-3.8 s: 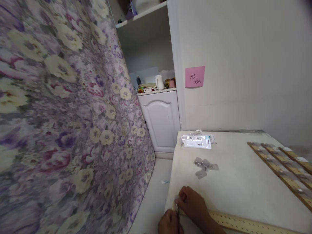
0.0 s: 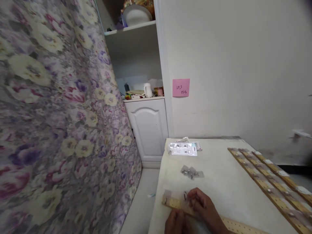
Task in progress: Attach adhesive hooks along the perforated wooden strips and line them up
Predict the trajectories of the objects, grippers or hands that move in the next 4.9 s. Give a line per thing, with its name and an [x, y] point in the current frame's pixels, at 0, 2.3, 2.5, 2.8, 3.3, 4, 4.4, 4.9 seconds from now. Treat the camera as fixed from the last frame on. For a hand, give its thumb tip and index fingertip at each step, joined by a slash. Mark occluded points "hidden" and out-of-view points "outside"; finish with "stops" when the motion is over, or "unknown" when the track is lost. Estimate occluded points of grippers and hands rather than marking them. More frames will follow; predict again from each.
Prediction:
clear adhesive hook: [187, 197] [180, 204] [180, 204] [180, 204] stops
right hand: [192, 200]/[190, 200] [184, 197]/[183, 199] [185, 197]/[183, 199] [184, 197]/[183, 199] [184, 196]/[182, 198] [183, 197]/[182, 198] [182, 201]/[182, 198] [182, 201]/[182, 198]

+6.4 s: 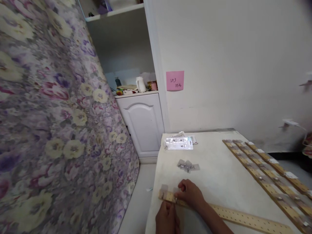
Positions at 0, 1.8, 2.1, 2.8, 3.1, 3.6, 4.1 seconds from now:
clear adhesive hook: [195, 167] [192, 165] [191, 166] [201, 194] [197, 209] [198, 208] [196, 205]
right hand: [178, 196]/[180, 189] [195, 166]/[193, 168] [194, 167]/[192, 166] [203, 196]/[204, 198] [202, 215]/[202, 217] [204, 205]/[202, 203] [200, 197]/[199, 200]

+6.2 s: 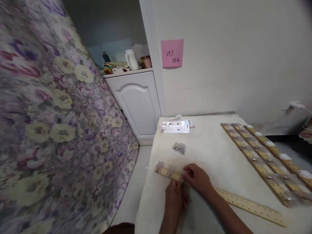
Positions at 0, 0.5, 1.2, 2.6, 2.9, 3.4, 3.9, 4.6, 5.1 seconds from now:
clear adhesive hook: [183, 177] [183, 177] [183, 177] [177, 171] stops
clear adhesive hook: hidden hidden hidden [177, 147] [177, 148] [192, 161] [199, 176] [210, 193] [187, 189]
clear adhesive hook: hidden hidden hidden [181, 149] [180, 148] [195, 163] [207, 179] [209, 181] [199, 174]
left hand: [180, 181]/[182, 188] [181, 180]/[183, 188] [179, 182]/[181, 187] [177, 187]/[178, 192] [177, 188]/[178, 193] [180, 191]/[181, 195] [201, 188]/[199, 179] [209, 191]/[209, 200] [185, 187]/[184, 198]
right hand: [186, 175]/[185, 170] [186, 176]/[186, 170] [184, 177]/[184, 168] [189, 165]/[189, 164] [183, 152]/[184, 154] [199, 165]/[202, 171] [214, 179]/[217, 184] [211, 191]/[214, 197] [206, 175]/[196, 168]

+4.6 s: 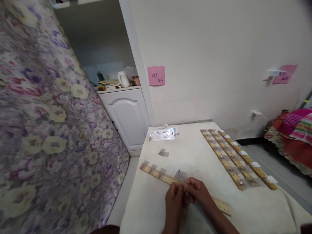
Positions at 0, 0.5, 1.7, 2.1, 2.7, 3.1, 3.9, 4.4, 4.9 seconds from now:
clear adhesive hook: [181, 184] [165, 185] [171, 180] stops
left hand: [183, 185]/[183, 193] [165, 185]/[165, 195] [168, 184]/[169, 189] stops
right hand: [184, 184]/[187, 190] [185, 175]/[177, 169] [177, 177]/[174, 176] [176, 177]/[174, 174] [175, 179]/[174, 174] stops

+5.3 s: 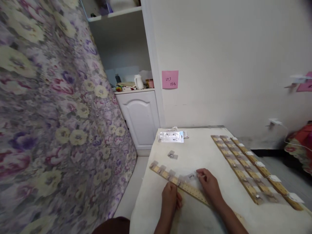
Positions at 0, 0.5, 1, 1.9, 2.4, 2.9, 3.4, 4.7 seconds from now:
clear adhesive hook: [192, 176] [189, 176] [197, 181] [198, 196] [196, 199] [196, 195] [193, 189] [193, 189]
left hand: [176, 184]/[177, 190] [177, 184]/[177, 190] [183, 193]/[183, 199] [190, 197]/[189, 203] [194, 200]/[191, 205] [194, 198]/[192, 203] [191, 192]/[192, 199] [190, 193]/[193, 200]
right hand: [198, 175]/[196, 173] [195, 176]/[194, 177] [202, 181]/[202, 183] [202, 194]/[199, 193] [200, 195]/[195, 195] [200, 189]/[197, 188] [196, 183]/[193, 183] [196, 186]/[194, 183]

